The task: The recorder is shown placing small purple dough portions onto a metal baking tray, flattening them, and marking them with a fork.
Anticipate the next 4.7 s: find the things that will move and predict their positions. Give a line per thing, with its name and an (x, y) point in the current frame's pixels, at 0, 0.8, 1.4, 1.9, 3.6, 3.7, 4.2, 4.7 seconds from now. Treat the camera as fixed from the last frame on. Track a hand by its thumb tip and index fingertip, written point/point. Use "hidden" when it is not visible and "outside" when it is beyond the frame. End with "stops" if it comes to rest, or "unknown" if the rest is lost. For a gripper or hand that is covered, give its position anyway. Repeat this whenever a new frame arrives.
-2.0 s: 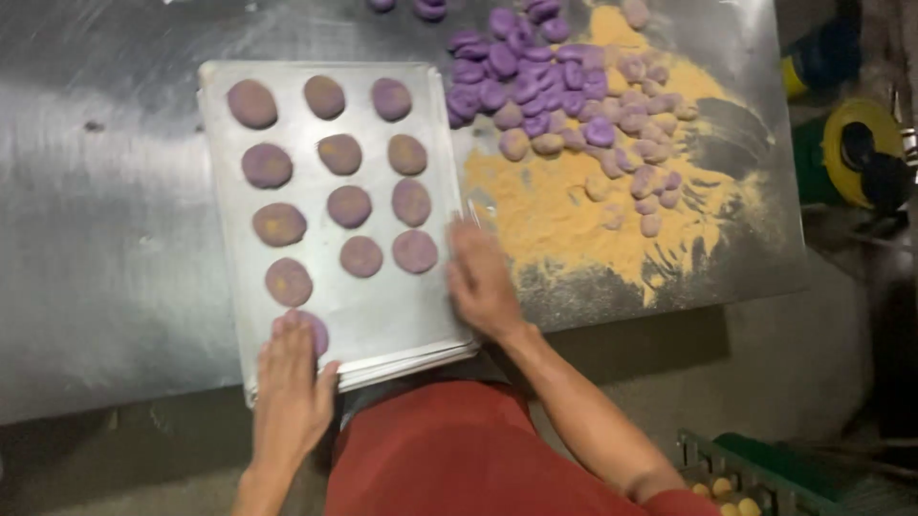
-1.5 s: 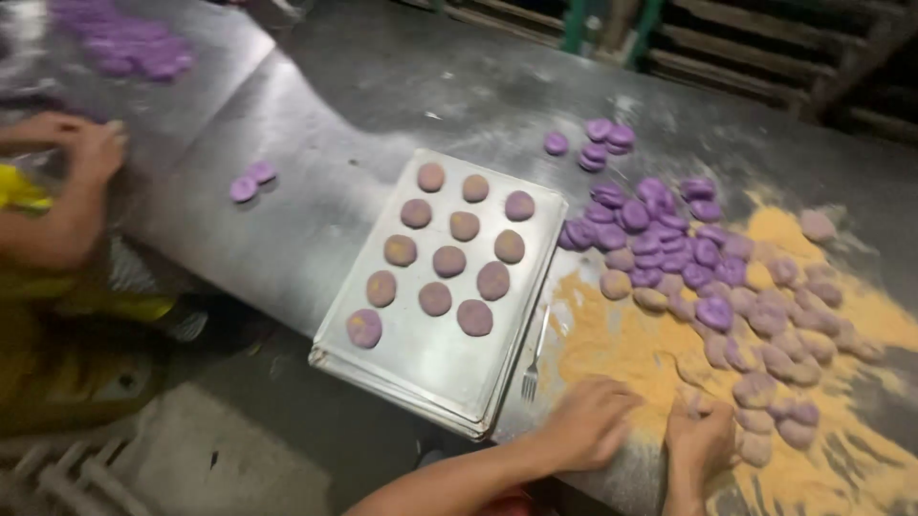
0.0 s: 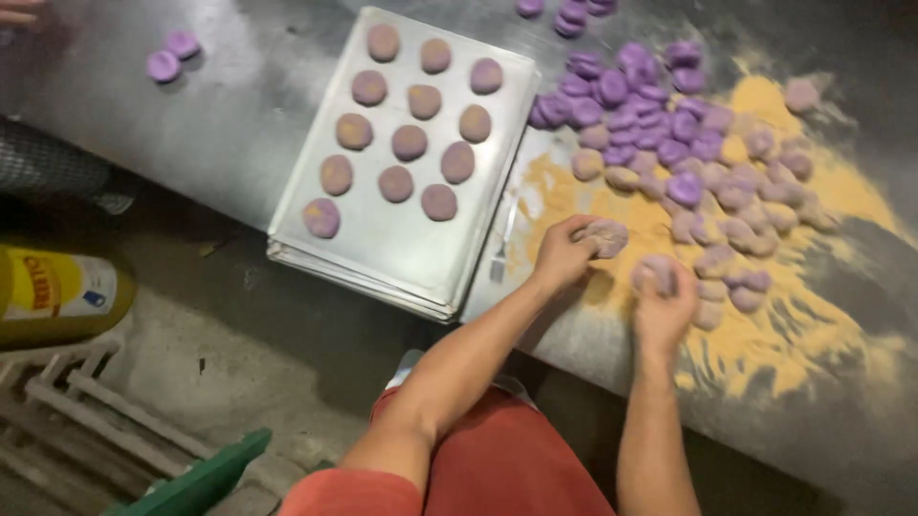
crumb-coated purple dough portion: (605, 238) (377, 231) (316, 210) stops
crumb-coated purple dough portion: (656, 275) (431, 241) (397, 229) (370, 220) stops
left hand: (596, 248)/(604, 228) (394, 284)/(392, 230) (320, 243)/(315, 205) (319, 218)/(309, 201) (181, 314)/(150, 290) (224, 286)/(215, 258) (293, 186)/(275, 133) (301, 196)/(289, 147)
right hand: (651, 274)/(670, 261) (423, 257)/(433, 226) (420, 222)/(435, 189) (383, 249)/(391, 219) unknown

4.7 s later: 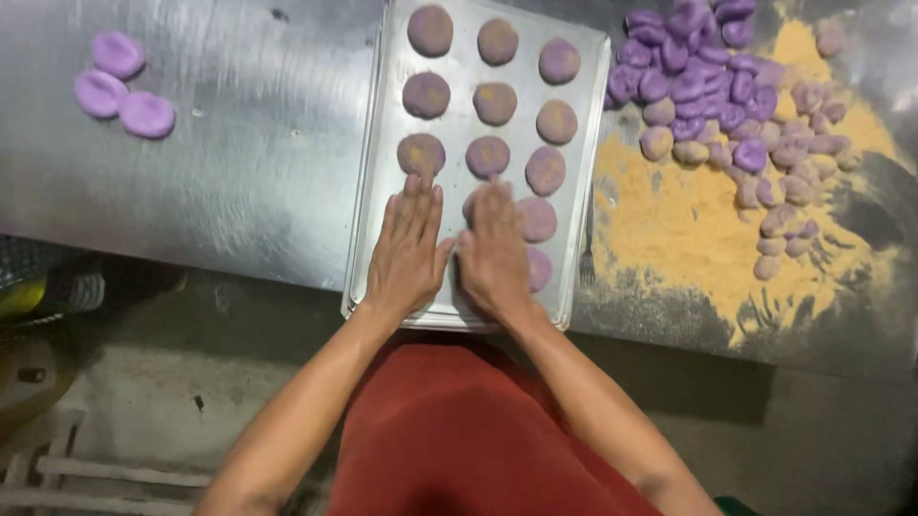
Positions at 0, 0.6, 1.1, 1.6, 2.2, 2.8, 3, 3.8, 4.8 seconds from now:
metal fork: (590, 247) (590, 247) (590, 247) (590, 247) (590, 247) (590, 247) (590, 247) (564, 285) (519, 237)
left hand: (450, 252)/(430, 199) (463, 142)/(449, 83) (461, 129)/(441, 72) (462, 19)/outside (403, 115)/(385, 67) (695, 75)/(679, 112) (568, 84)/(572, 55) (512, 283)/(514, 274) (409, 246)/(410, 245)
right hand: (473, 240)/(493, 194) (483, 130)/(501, 79) (548, 128)/(567, 88) (527, 29)/outside (482, 37)/outside (707, 184)/(728, 152) (613, 231)/(620, 227) (569, 266)/(554, 287) (489, 202)/(475, 215)

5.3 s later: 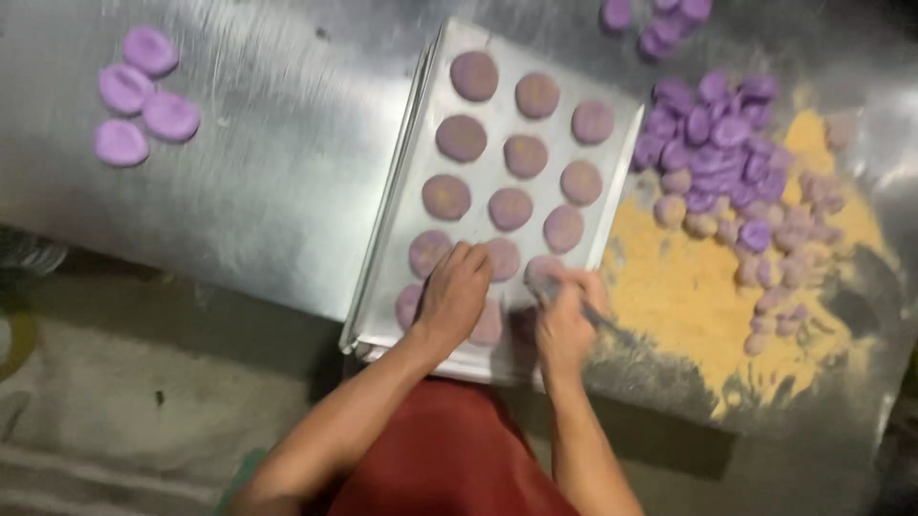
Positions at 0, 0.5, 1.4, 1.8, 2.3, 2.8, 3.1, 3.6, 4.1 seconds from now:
metal baking tray: (501, 204) (501, 204) (501, 204) (501, 204) (501, 204) (501, 204) (501, 204) (501, 204) (472, 206)
metal fork: (574, 305) (602, 221) (520, 148) (592, 146) (619, 118) (578, 43) (585, 67) (629, 318) (597, 257)
crumb-coated purple dough portion: (413, 307) (413, 307) (413, 307) (413, 307) (413, 307) (413, 307) (413, 307) (413, 307) (388, 290)
crumb-coated purple dough portion: (483, 322) (483, 322) (483, 322) (483, 322) (483, 322) (483, 322) (483, 322) (483, 322) (464, 303)
crumb-coated purple dough portion: (528, 327) (528, 327) (528, 327) (528, 327) (528, 327) (528, 327) (528, 327) (528, 327) (517, 304)
left hand: (489, 259)/(492, 252) (547, 243)/(550, 235) (449, 152)/(452, 148) (519, 144)/(523, 137) (563, 133)/(568, 126) (510, 67)/(511, 68) (469, 53)/(472, 46) (363, 263)/(354, 258) (335, 295)/(335, 283)
right hand: (559, 259)/(548, 256) (602, 216)/(593, 214) (508, 130)/(501, 133) (582, 129)/(573, 131) (623, 112)/(613, 113) (573, 41)/(561, 41) (556, 35)/(545, 36) (630, 303)/(631, 308) (574, 338)/(579, 323)

